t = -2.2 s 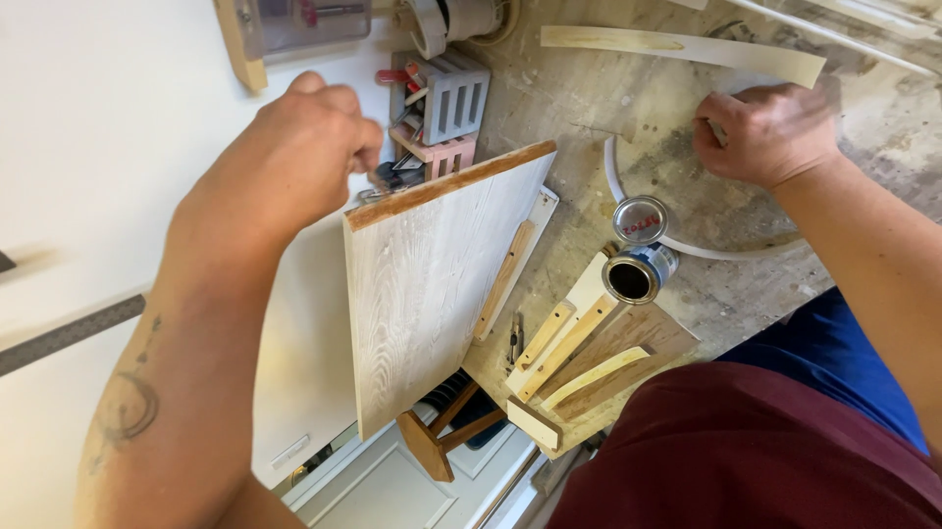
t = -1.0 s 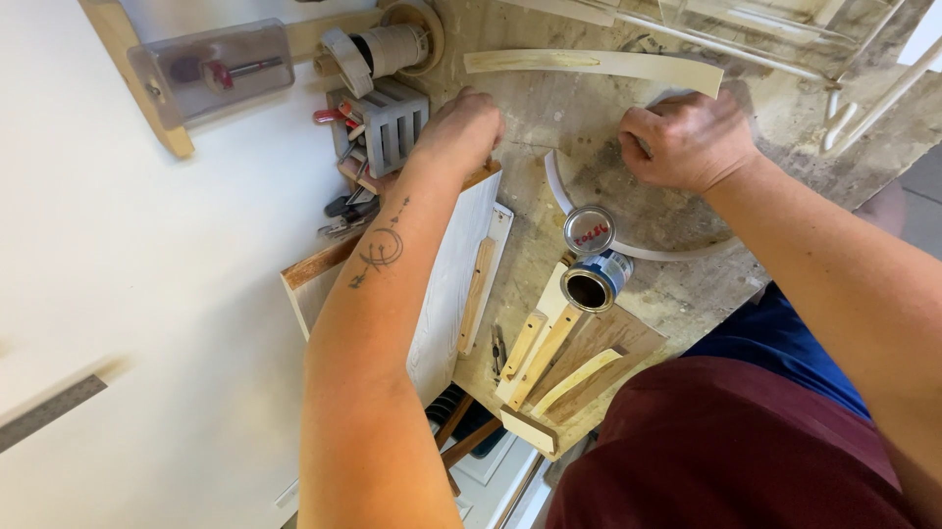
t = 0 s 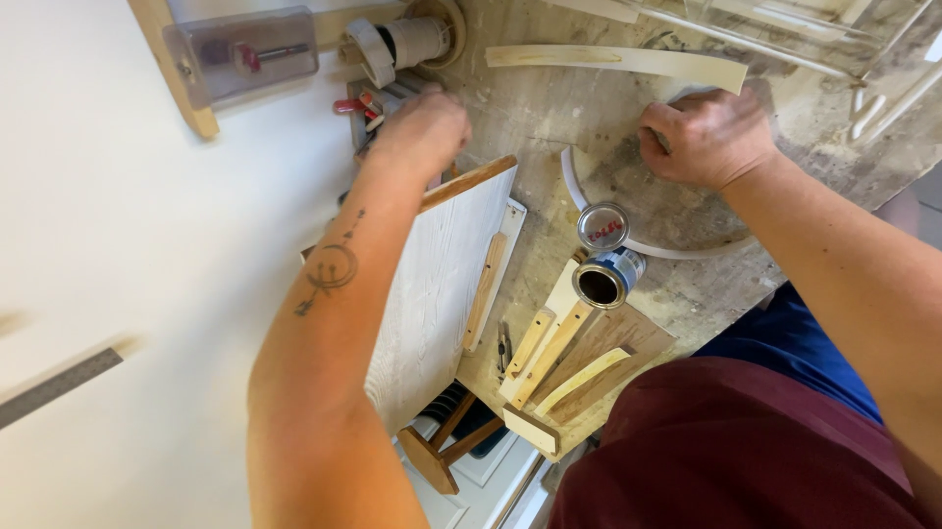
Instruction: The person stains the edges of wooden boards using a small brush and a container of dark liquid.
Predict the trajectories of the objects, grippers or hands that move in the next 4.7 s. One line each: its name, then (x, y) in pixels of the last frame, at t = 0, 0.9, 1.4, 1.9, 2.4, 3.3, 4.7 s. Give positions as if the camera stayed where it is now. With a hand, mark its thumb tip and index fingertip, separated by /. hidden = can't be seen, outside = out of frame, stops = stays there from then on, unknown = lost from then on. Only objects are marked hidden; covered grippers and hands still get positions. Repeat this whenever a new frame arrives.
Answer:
small wooden-handled brush: hidden (429, 399) (484, 434) (520, 407) (554, 445) (549, 408) (515, 420)
yellowish glue-coated edge banding strip: (580, 376) (580, 376) (580, 376) (580, 376) (580, 376) (566, 403) (464, 370)
white edge banding strip: (633, 245) (633, 245) (719, 267) (910, 228) (658, 214) (610, 274) (693, 202)
left hand: (442, 152)/(447, 147) (413, 409)/(412, 392) (477, 440)/(475, 434) (528, 421)/(536, 421) (561, 437)/(561, 438) (555, 404)/(557, 405) (519, 401)/(516, 398)
right hand: (651, 122)/(658, 129) (686, 283)/(683, 247) (839, 262)/(824, 209) outside (784, 192)/(746, 156) (643, 352)/(627, 346) (740, 281)/(747, 289)

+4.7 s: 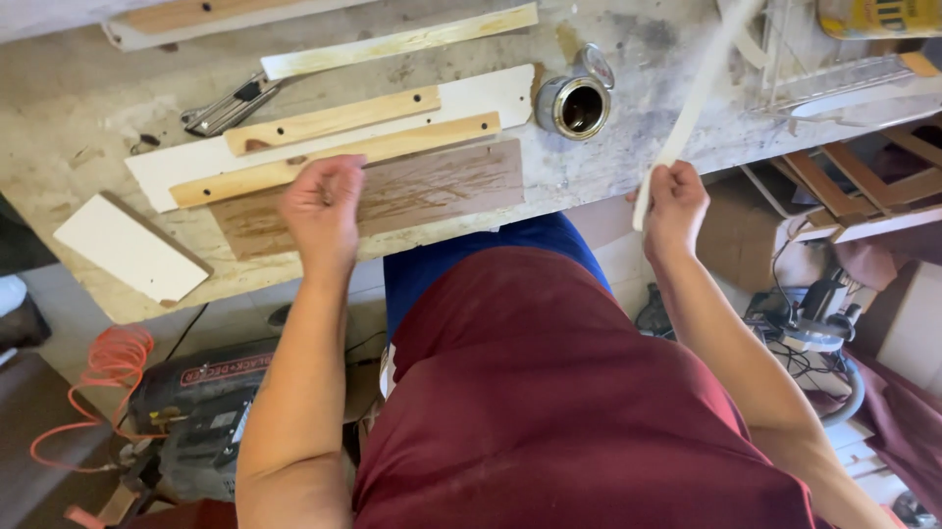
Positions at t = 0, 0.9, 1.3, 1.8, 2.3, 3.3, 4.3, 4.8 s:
small wooden-handled brush: (325, 191) (347, 233) (522, 165) (586, 155) (716, 132) (392, 243) (367, 234) (368, 237)
white edge banding strip: (698, 97) (440, 185) (425, 197) (431, 192) (488, 173) (451, 186) stops
left hand: (367, 165)/(361, 158) (380, 224)/(354, 225) (510, 178)/(501, 177) (549, 123)/(551, 128) (683, 154)/(676, 147) (389, 267)/(380, 263) (372, 255)/(371, 250) (374, 256)/(372, 251)
right hand: (655, 169)/(650, 177) (527, 195)/(525, 175) (473, 230)/(467, 221) (475, 230)/(458, 205) (467, 245)/(431, 204) (471, 239)/(434, 207) (479, 236)/(437, 205) (482, 234)/(439, 206)

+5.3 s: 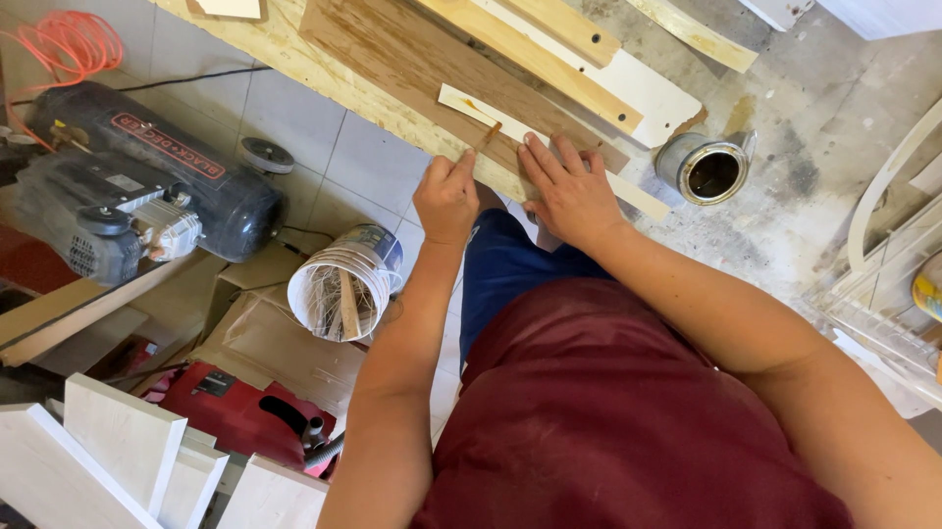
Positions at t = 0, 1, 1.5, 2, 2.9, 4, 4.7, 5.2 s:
small wooden-handled brush: (484, 143) (464, 124) (498, 142) (540, 163) (418, 87) (457, 98) (522, 142) (538, 150)
white edge banding strip: (548, 145) (549, 144) (556, 147) (555, 147) (518, 119) (517, 116) (522, 117) (526, 121)
left hand: (464, 163)/(471, 154) (447, 149)/(453, 140) (478, 163)/(486, 155) (511, 178)/(521, 171) (408, 116)/(413, 108) (432, 121)/(444, 112) (491, 156)/(505, 150) (516, 169)/(527, 159)
right hand: (528, 208)/(520, 148) (531, 209)/(530, 152) (614, 198)/(606, 180) (624, 193)/(608, 177) (599, 180)/(585, 159) (600, 177)/(584, 158) (603, 180)/(588, 159) (619, 190)/(607, 174)

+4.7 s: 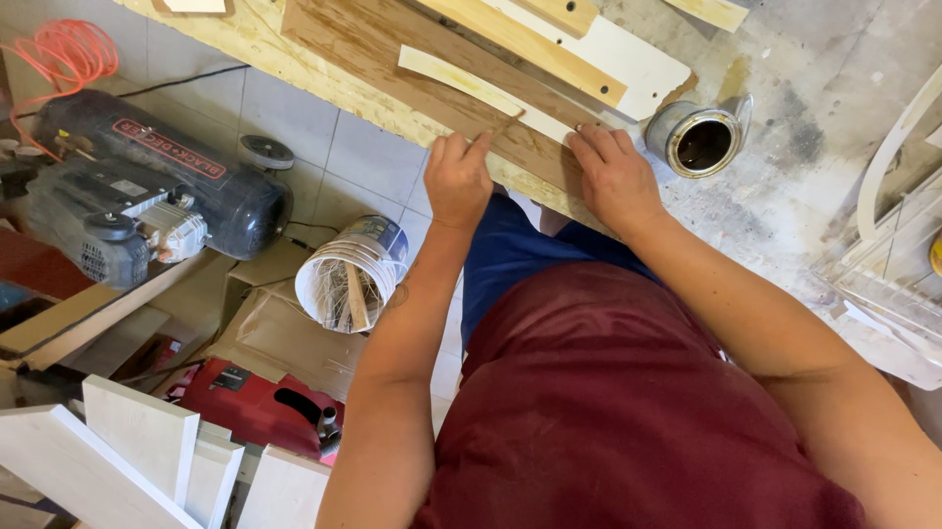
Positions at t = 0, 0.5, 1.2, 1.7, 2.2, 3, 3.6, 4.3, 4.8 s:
small wooden-handled brush: (503, 128) (520, 135) (525, 138) (527, 143) (463, 121) (392, 85) (503, 135) (533, 155) (675, 166)
white edge banding strip: (503, 101) (508, 105) (513, 106) (503, 105) (463, 96) (463, 94) (461, 95) (483, 86) (518, 87)
left hand: (473, 144)/(487, 137) (498, 156)/(509, 145) (507, 149)/(510, 152) (504, 151)/(509, 150) (443, 143)/(452, 125) (386, 130)/(389, 99) (479, 162)/(489, 141) (511, 167)/(524, 156) (655, 169)/(668, 164)
right hand: (591, 161)/(574, 141) (609, 171)/(595, 155) (619, 178)/(605, 164) (605, 174)/(594, 166) (571, 149)/(565, 140) (577, 154)/(569, 141) (576, 157)/(566, 144) (578, 188)/(572, 164) (589, 190)/(577, 170)

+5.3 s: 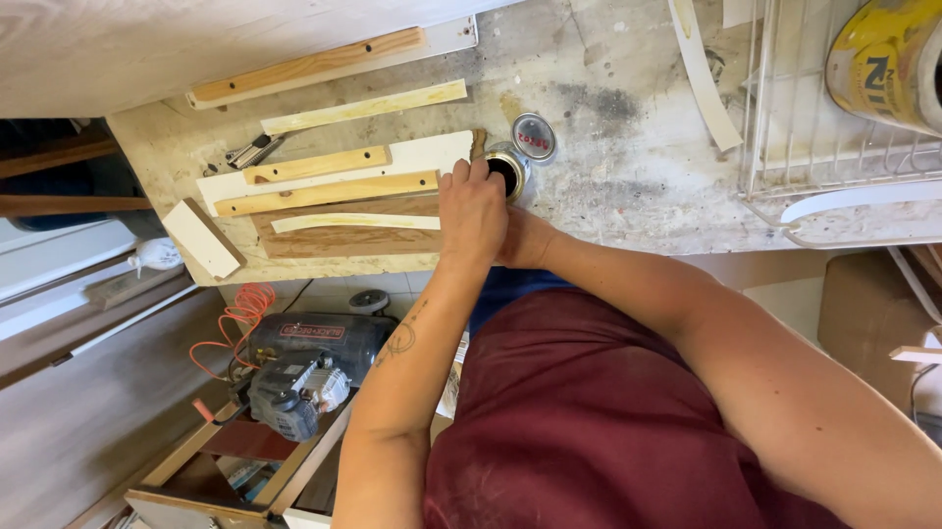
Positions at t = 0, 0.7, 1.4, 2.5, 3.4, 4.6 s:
small wooden-handled brush: (406, 271) (254, 425) (396, 262) (389, 241) (421, 234) (423, 239)
left hand: (492, 183)/(493, 189) (155, 498)/(164, 464) (396, 267)/(389, 265) (388, 252)/(390, 253) (414, 251)/(415, 243) (412, 255)/(415, 248)
right hand: (475, 240)/(480, 238) (478, 242)/(466, 236) stops

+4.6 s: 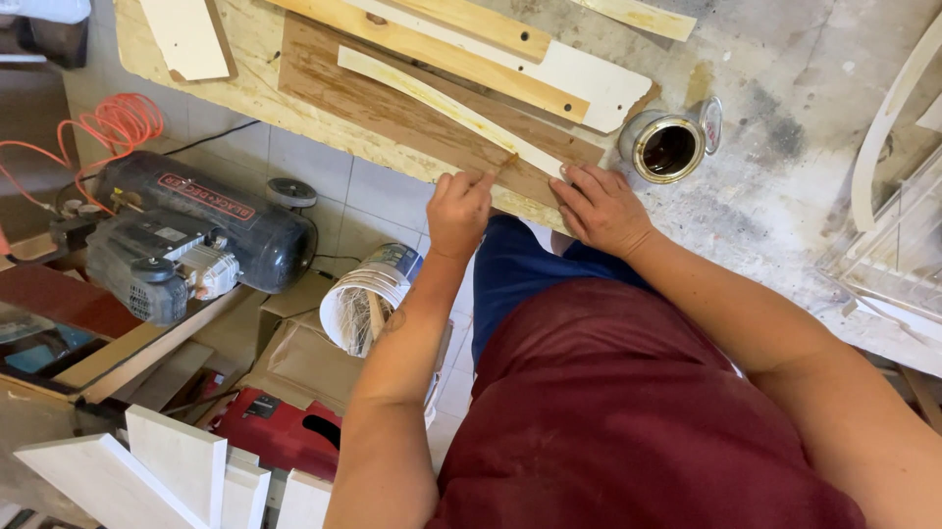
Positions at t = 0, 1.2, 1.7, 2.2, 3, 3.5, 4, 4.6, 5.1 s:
small wooden-handled brush: (500, 168) (511, 165) (550, 193) (540, 184) (544, 187) (478, 155) (541, 184) (482, 158) (442, 129)
left hand: (476, 179)/(487, 172) (502, 192)/(510, 182) (536, 199)/(541, 199) (531, 197)/(535, 196) (526, 195)/(530, 195) (474, 173)/(480, 172) (524, 189)/(528, 193) (463, 167)/(470, 169) (432, 147)/(443, 148)
right hand: (560, 207)/(551, 183) (573, 210)/(568, 187) stops

